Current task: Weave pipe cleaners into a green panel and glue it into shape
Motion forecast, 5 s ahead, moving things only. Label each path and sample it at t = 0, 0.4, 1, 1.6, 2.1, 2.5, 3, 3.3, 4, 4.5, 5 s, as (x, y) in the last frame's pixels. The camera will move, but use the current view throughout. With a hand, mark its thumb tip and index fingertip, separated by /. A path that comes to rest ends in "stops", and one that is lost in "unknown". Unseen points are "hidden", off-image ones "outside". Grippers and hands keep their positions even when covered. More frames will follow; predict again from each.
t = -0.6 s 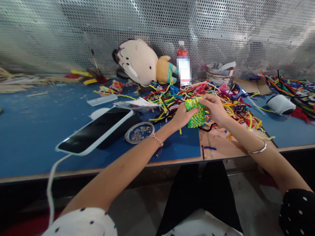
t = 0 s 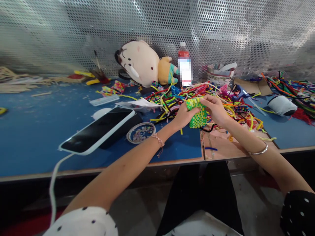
right hand: (197, 99)/(203, 105) (201, 97)/(201, 100) (199, 100)/(201, 102) (199, 99)/(202, 104) (200, 98)/(203, 103) (199, 98)/(202, 103) (201, 98)/(203, 101) (200, 100)/(203, 103) (200, 98)/(204, 100) (199, 100)/(204, 104) (200, 95)/(204, 98)

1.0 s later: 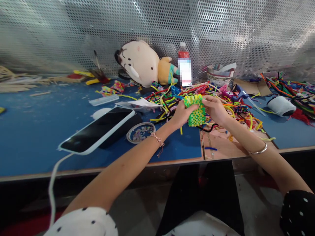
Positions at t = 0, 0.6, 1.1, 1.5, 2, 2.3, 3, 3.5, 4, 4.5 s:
left hand: (198, 106)/(198, 105) (200, 106)/(199, 107) (200, 106)/(199, 106) (200, 106)/(199, 106) (200, 106)/(200, 107) (201, 110)/(197, 115) (200, 106)/(197, 108) (199, 106)/(197, 107) stops

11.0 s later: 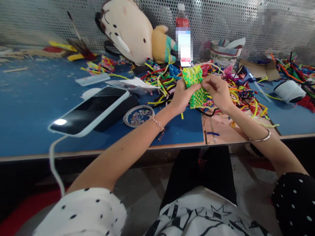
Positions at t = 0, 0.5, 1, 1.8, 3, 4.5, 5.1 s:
right hand: (200, 84)/(201, 87) (199, 83)/(200, 86) (198, 86)/(201, 84) (202, 85)/(202, 89) (196, 89)/(203, 86) (201, 87)/(203, 89) (202, 85)/(202, 89)

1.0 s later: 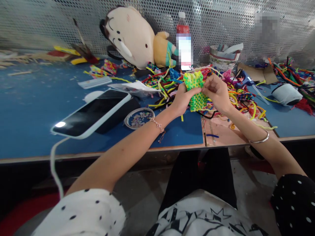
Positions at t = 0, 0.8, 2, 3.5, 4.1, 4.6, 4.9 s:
left hand: (203, 88)/(201, 86) (203, 85)/(200, 82) (202, 86)/(201, 86) (204, 86)/(197, 87) (201, 83)/(196, 89) (198, 82)/(195, 84) (198, 82)/(195, 83)

